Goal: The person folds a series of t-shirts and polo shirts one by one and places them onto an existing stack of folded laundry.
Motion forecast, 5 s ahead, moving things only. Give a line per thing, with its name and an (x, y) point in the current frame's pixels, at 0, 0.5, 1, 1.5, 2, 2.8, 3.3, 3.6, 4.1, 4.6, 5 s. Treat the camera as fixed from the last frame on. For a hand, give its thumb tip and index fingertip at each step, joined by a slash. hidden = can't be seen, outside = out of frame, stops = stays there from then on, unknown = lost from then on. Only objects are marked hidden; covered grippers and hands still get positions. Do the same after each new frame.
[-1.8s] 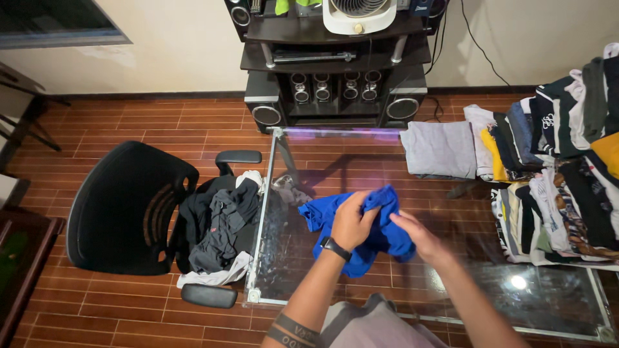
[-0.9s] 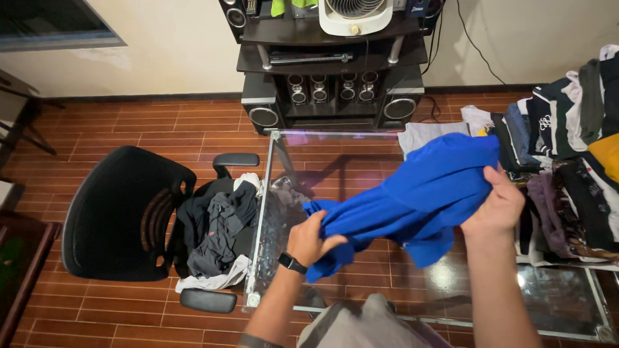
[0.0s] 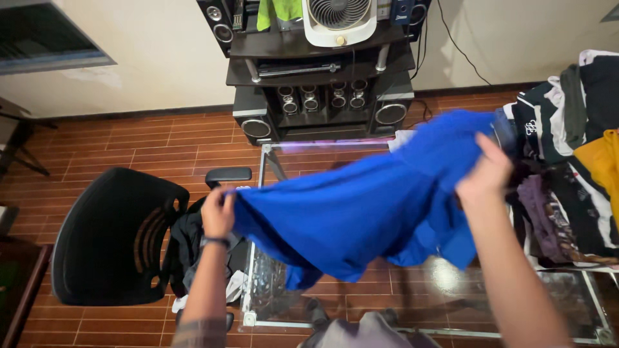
blue polo shirt: (363, 205) (375, 96) (352, 208) (348, 206) (372, 91) (340, 222) (337, 215) (333, 218) (335, 195) (353, 102) (329, 197)
left hand: (231, 193)/(234, 189) (160, 98)/(155, 85) (243, 270)/(249, 260) (225, 198)/(230, 195) (171, 101)/(173, 92) (235, 279)/(236, 271) (242, 249)/(240, 249) (233, 256)/(233, 253) (219, 166)/(219, 166) (147, 117)/(143, 109) (217, 248)/(217, 244)
right hand: (475, 136)/(468, 122) (546, 31)/(525, 8) (477, 208)/(475, 193) (419, 151)/(421, 146) (522, 44)/(517, 23) (436, 264)/(432, 254) (423, 222)/(429, 213) (423, 249)/(427, 239) (422, 143)/(425, 140) (500, 71)/(510, 44) (433, 232)/(445, 225)

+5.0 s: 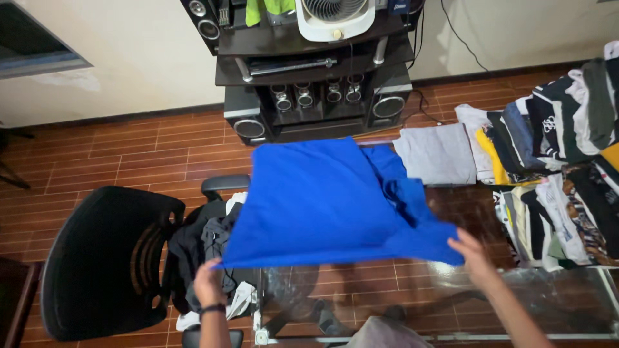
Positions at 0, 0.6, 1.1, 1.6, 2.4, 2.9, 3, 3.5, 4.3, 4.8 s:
blue polo shirt: (334, 205) (347, 225) (347, 225) (347, 225) (347, 225) (347, 225) (347, 225) (347, 225) (347, 225) (334, 230)
folded light gray shirt: (436, 154) (436, 154) (467, 143) (463, 147) (509, 208) outside outside outside outside outside
left hand: (218, 264)/(217, 259) (293, 277)/(278, 257) (395, 279)/(399, 272) (414, 257)/(415, 253) (430, 199)/(422, 191) (595, 86)/(594, 73) outside (613, 82)/(595, 77) (359, 263)/(337, 253) (320, 296)/(307, 277)
right hand: (447, 239)/(458, 229) (451, 221)/(455, 216) (463, 172)/(444, 171) (455, 166)/(453, 170) (504, 232)/(511, 231) outside outside outside (513, 275)/(489, 251) (422, 282)/(439, 258)

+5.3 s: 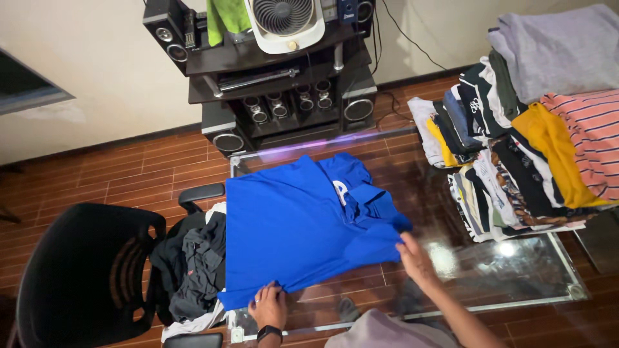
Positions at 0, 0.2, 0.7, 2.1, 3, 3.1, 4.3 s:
blue polo shirt: (305, 227) (305, 224) (314, 217) (322, 218) (348, 225) (350, 227) (342, 180)
left hand: (283, 293)/(283, 289) (281, 278)/(281, 275) (322, 260)/(328, 250) (320, 253)/(331, 241) (271, 278)/(272, 266) (244, 270)/(252, 258) (239, 241)/(242, 215)
right hand: (398, 245)/(398, 238) (411, 233)/(409, 228) (382, 247)/(374, 216) (388, 247)/(379, 236) (435, 212)/(420, 203) (440, 206)/(425, 182) (417, 212)/(415, 204)

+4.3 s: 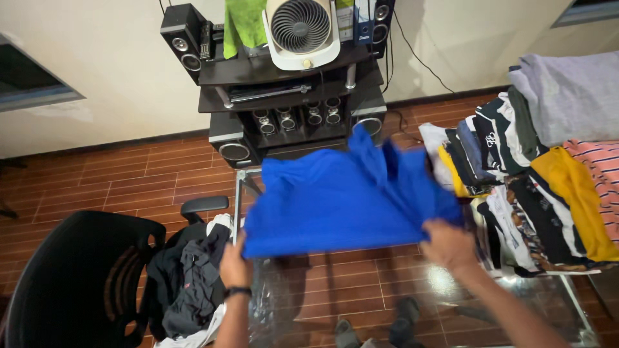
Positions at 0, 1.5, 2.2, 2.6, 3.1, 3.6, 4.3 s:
blue polo shirt: (348, 201) (337, 241) (337, 241) (339, 241) (338, 238) (338, 238) (341, 232)
left hand: (239, 258)/(244, 230) (264, 309)/(246, 301) (281, 301)/(256, 285) (277, 308)/(254, 295) (271, 313)/(247, 301) (269, 337)/(258, 316) (243, 314)/(248, 309)
right hand: (425, 242)/(423, 233) (419, 268)/(429, 268) (398, 197)/(392, 181) (408, 188)/(413, 181) (416, 260)/(423, 238) (426, 329)/(430, 299) (439, 282)/(429, 281)

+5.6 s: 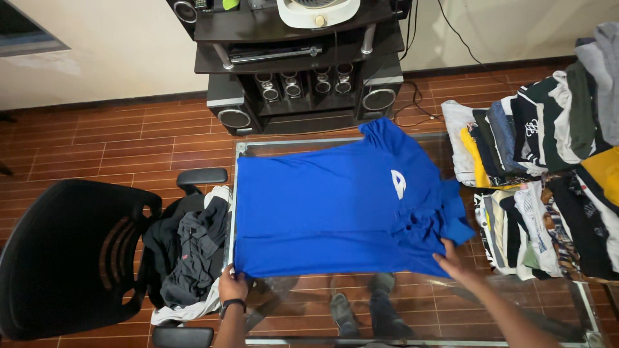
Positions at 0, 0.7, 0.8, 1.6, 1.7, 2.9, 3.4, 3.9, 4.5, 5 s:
blue polo shirt: (346, 208) (347, 209) (347, 209) (348, 217) (349, 215) (350, 231) (350, 232) (350, 232) (360, 231) (386, 230)
left hand: (240, 274)/(232, 264) (268, 273)/(246, 257) (265, 266)/(243, 253) (248, 182)/(236, 173) (246, 179)/(229, 168) (234, 206)/(231, 200) (230, 237)/(223, 222) (268, 226)/(241, 218) (271, 226)/(262, 224) (355, 224)/(336, 209)
right hand: (433, 253)/(441, 238) (424, 260)/(430, 241) (428, 245)/(433, 237) (401, 159)/(406, 142) (400, 158)/(404, 140) (439, 195)/(443, 189) (434, 238)/(436, 222) (409, 227)/(420, 208) (402, 267)/(410, 246) (409, 272)/(413, 249)

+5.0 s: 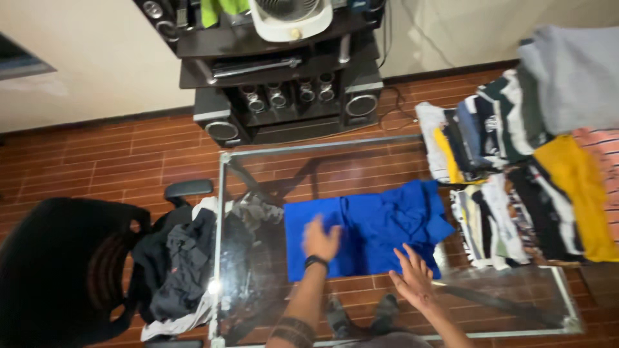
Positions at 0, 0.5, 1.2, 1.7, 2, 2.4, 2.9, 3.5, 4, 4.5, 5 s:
blue polo shirt: (368, 232) (364, 233) (402, 229) (395, 236) (397, 240) (395, 244) (389, 261) (486, 206) outside (587, 90) (579, 91)
left hand: (337, 228)/(318, 214) (305, 239)/(293, 236) (427, 223)/(412, 209) (378, 252)/(356, 240) (368, 234)/(343, 213) (379, 239)/(364, 231) (361, 247)/(357, 242) (418, 206)/(412, 191) outside/(563, 57) (548, 94)/(520, 94) (475, 129)/(456, 129)
right hand: (392, 272)/(395, 249) (427, 275)/(431, 257) (429, 287)/(423, 275) (417, 248)/(439, 229) (424, 271)/(447, 257) (412, 254)/(420, 262) (428, 253)/(430, 241) (581, 200)/(575, 151) outside outside outside

